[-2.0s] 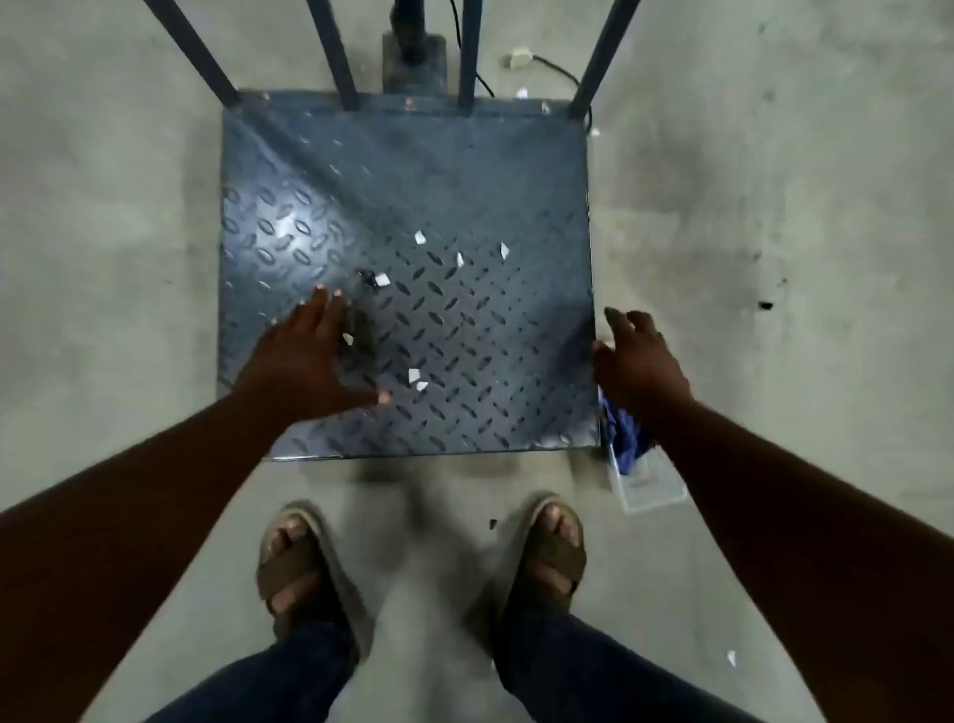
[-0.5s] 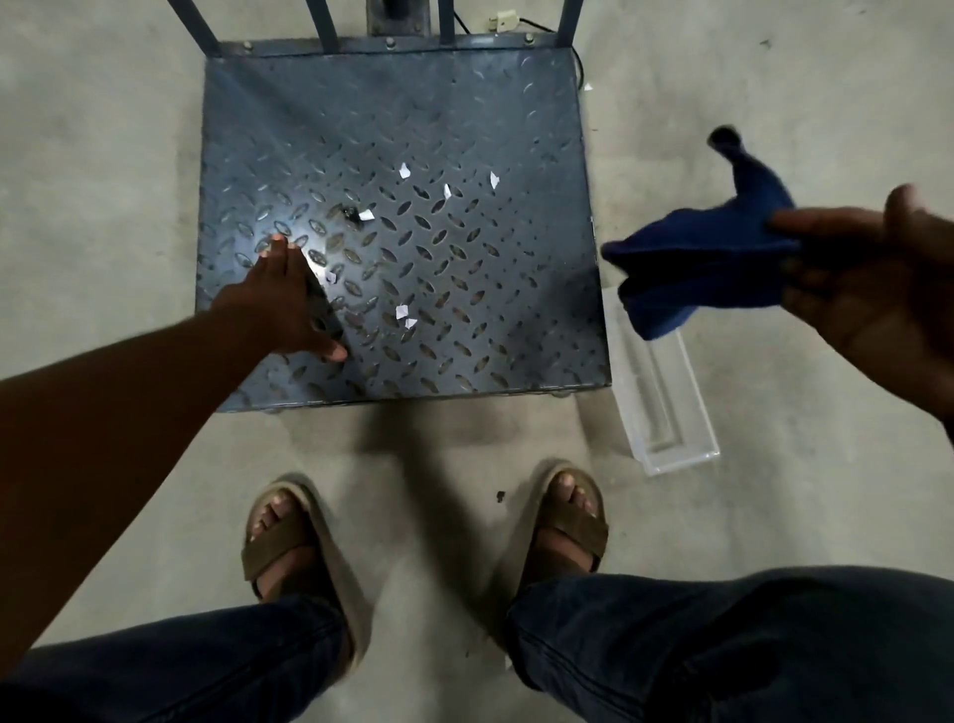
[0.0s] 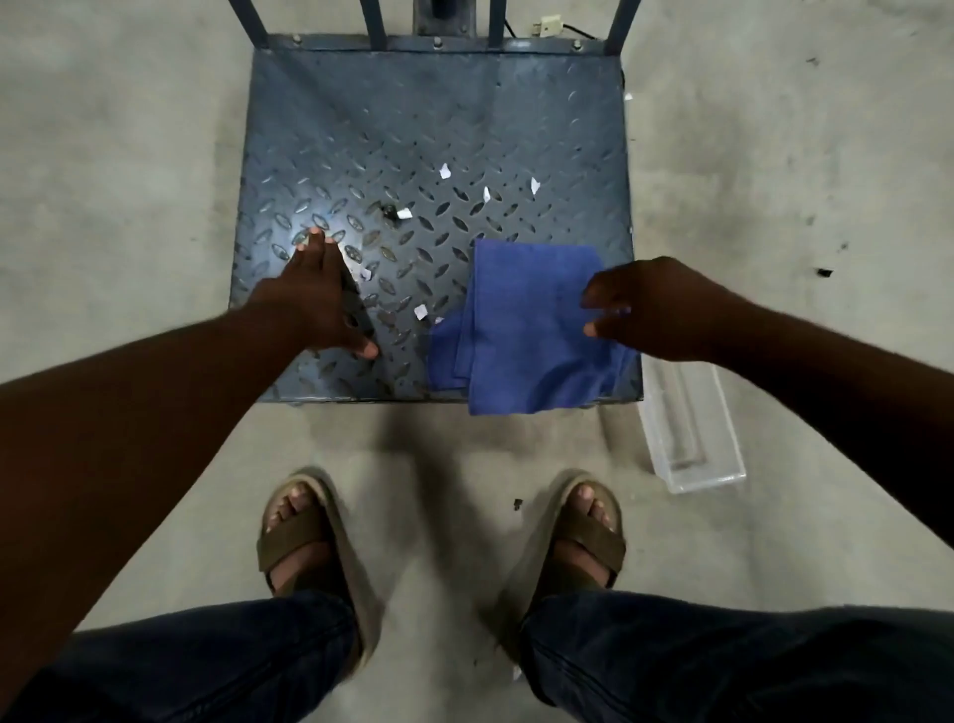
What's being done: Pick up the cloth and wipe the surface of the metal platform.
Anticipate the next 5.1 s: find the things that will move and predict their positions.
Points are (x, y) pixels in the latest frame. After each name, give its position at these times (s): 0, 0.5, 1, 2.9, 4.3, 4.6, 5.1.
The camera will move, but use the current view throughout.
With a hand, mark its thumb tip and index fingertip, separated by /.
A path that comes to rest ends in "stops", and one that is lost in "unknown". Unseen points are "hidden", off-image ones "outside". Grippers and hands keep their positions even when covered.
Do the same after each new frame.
blue cloth: (529, 325) (518, 310) (510, 296) (409, 236) (249, 233) (280, 235) (287, 199)
left hand: (378, 363)/(323, 232) (380, 365)/(323, 233) (368, 348)/(314, 256) (327, 329)/(237, 277) (281, 313)/(247, 301) (286, 308)/(232, 287) (288, 308)/(225, 268)
right hand: (590, 326)/(593, 304) (551, 391)/(514, 300) (485, 368)/(510, 292) (409, 238)/(407, 251) (248, 254)/(258, 260) (304, 174)/(316, 192) (316, 166)/(312, 154)

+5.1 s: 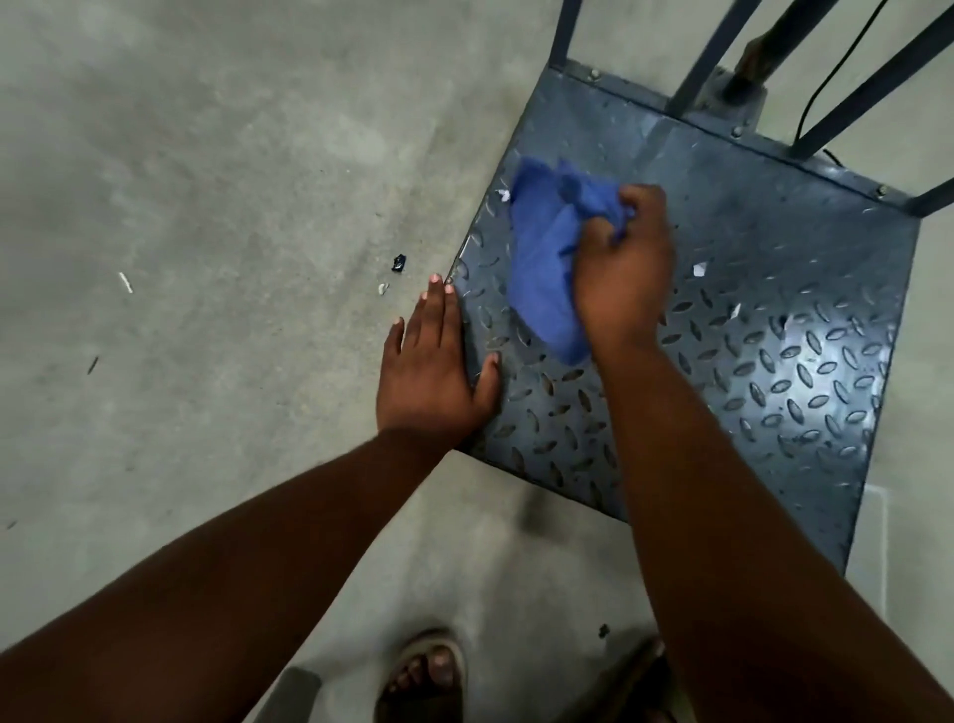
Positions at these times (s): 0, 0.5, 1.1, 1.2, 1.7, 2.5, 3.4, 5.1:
blue cloth: (555, 246) (529, 231) (482, 259) (511, 292) (831, 403) (690, 399) (621, 361) (572, 320)
left hand: (493, 350)/(444, 282) (497, 360)/(474, 284) (515, 353)/(489, 287) (512, 356)/(487, 279) (523, 355)/(493, 274) (518, 351)/(488, 278) (489, 393)/(477, 313) (485, 394)/(463, 330)
right hand: (608, 228)/(608, 214) (557, 225)/(552, 204) (518, 249)/(491, 227) (542, 308)/(521, 289) (857, 399)/(882, 380) (718, 344)/(719, 332) (650, 362)/(661, 344) (580, 319)/(590, 291)

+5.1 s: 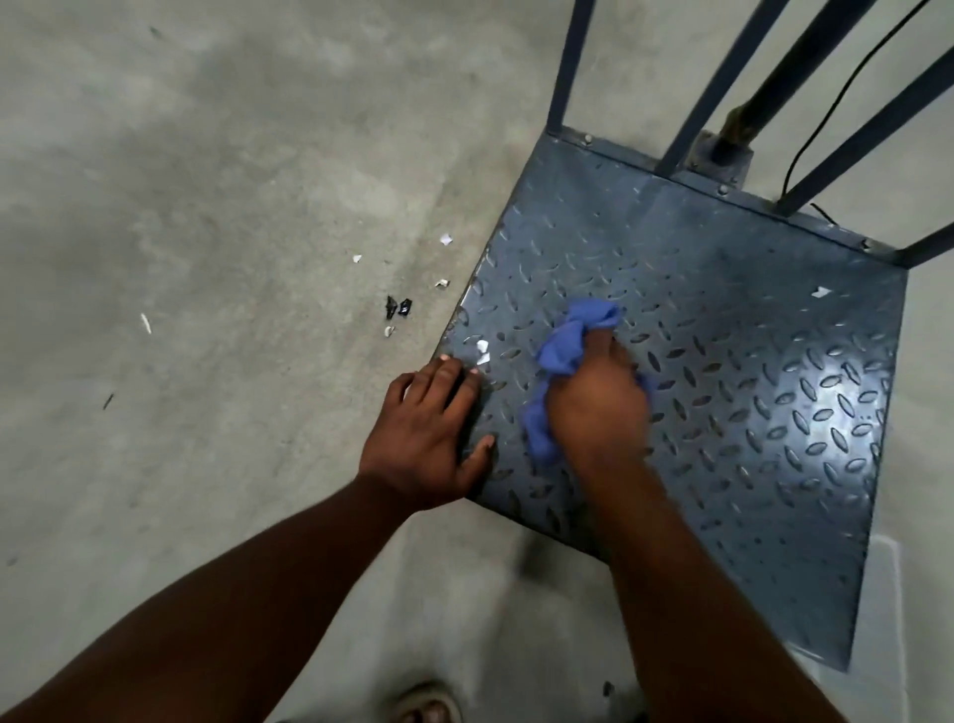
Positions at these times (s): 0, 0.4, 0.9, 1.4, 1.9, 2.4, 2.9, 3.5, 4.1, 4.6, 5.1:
blue cloth: (569, 365) (485, 320) (479, 277) (480, 279) (699, 340) (738, 344) (731, 304) (783, 252) (578, 222) (596, 225) (733, 233)
left hand: (484, 436)/(465, 373) (481, 433)/(458, 388) (482, 432)/(459, 388) (479, 429)/(464, 374) (493, 430)/(478, 353) (641, 380)/(611, 305) (639, 380)/(611, 302) (638, 379)/(612, 302) (632, 388)/(611, 323) (628, 362)/(610, 311) (644, 382)/(615, 299)
right hand: (577, 364)/(586, 338) (512, 314)/(510, 305) (514, 271)/(512, 258) (518, 274)/(509, 275) (678, 386)/(698, 352) (764, 372)/(760, 347) (727, 352)/(729, 308) (747, 292)/(771, 263) (589, 259)/(579, 228) (581, 255)/(580, 240) (757, 240)/(759, 217)

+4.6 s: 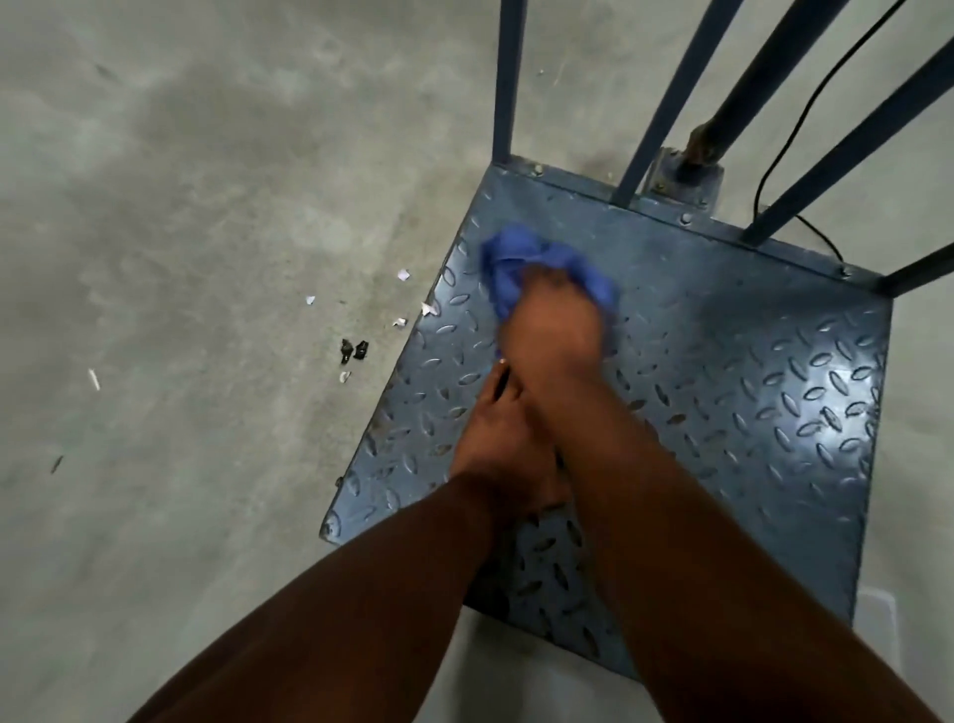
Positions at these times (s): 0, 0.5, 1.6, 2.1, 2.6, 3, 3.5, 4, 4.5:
blue cloth: (540, 271) (684, 279) (561, 388) (564, 451) (556, 439) (513, 408) (516, 422) (564, 409) (599, 419)
left hand: (578, 422)/(560, 362) (596, 443)/(565, 350) (444, 450)/(424, 382) (444, 449)/(422, 380) (446, 449)/(424, 379) (443, 452)/(421, 389) (441, 455)/(422, 383) stops
right hand: (524, 304)/(524, 286) (709, 289)/(712, 262) (553, 462)/(583, 398) (622, 418)/(616, 426) (589, 461)/(601, 426) (574, 375)/(549, 354) (583, 385)/(564, 384) (547, 399)/(571, 393) (564, 417)/(607, 365)

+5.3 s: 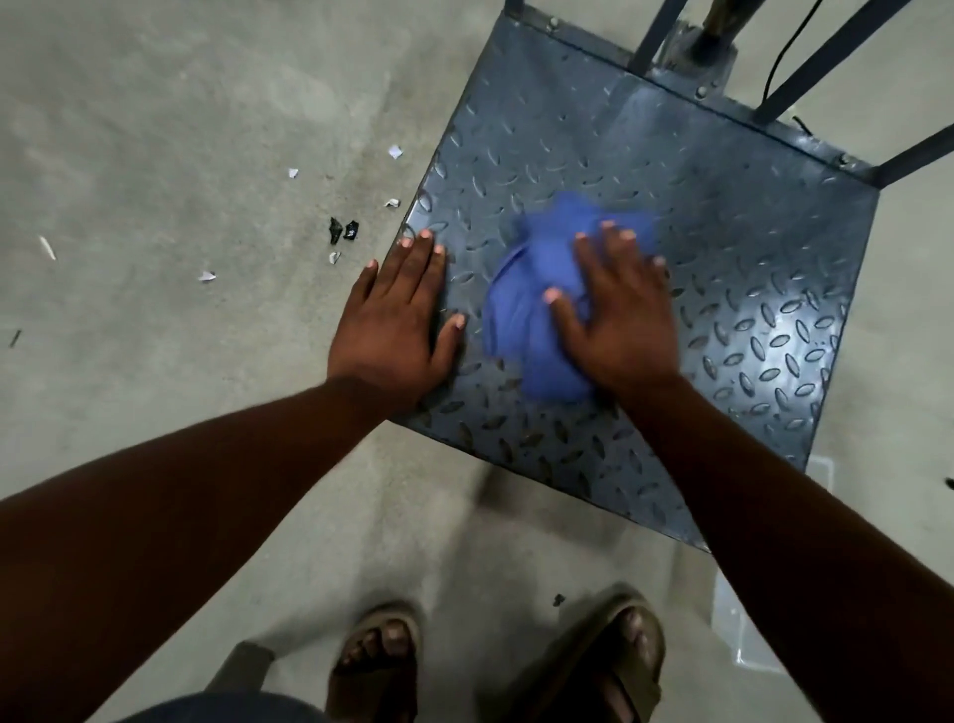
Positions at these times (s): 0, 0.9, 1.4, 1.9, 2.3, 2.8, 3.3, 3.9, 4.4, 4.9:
blue cloth: (563, 294) (429, 169) (421, 179) (469, 146) (448, 139) (645, 136) (666, 170) (625, 156) (772, 301) (738, 432)
right hand: (559, 290)/(593, 236) (438, 191)/(434, 148) (412, 172)/(417, 152) (466, 150)/(472, 95) (441, 152)/(443, 106) (635, 141)/(690, 114) (666, 177)/(707, 146) (619, 151)/(661, 114) (757, 308)/(805, 262) (733, 438)/(757, 376)

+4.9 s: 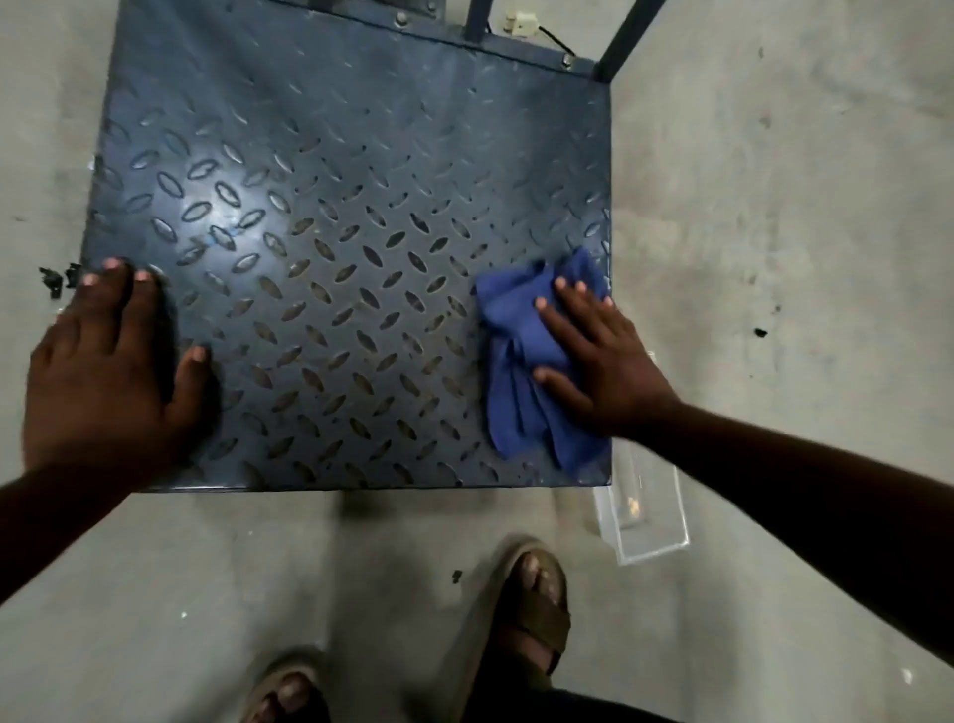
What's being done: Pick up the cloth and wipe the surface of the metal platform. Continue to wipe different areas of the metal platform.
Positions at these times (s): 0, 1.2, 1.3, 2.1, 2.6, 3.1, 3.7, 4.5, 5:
blue cloth: (544, 361) (272, 396) (269, 396) (302, 415) (198, 395) (121, 435) (117, 380) (132, 167) (218, 319)
left hand: (195, 349)/(135, 273) (180, 341)/(128, 272) (177, 342)/(126, 272) (179, 341)/(127, 271) (109, 304)/(132, 275) (244, 492)/(212, 407) (141, 334)/(50, 281) (162, 150)/(104, 132) (237, 369)/(265, 306)
right hand: (541, 369)/(546, 301) (250, 434)/(250, 343) (249, 435)/(243, 343) (292, 463)/(271, 376) (162, 436)/(160, 340) (403, 341)/(414, 281) (404, 341)/(417, 280) (403, 343)/(417, 281) (397, 348)/(419, 286)

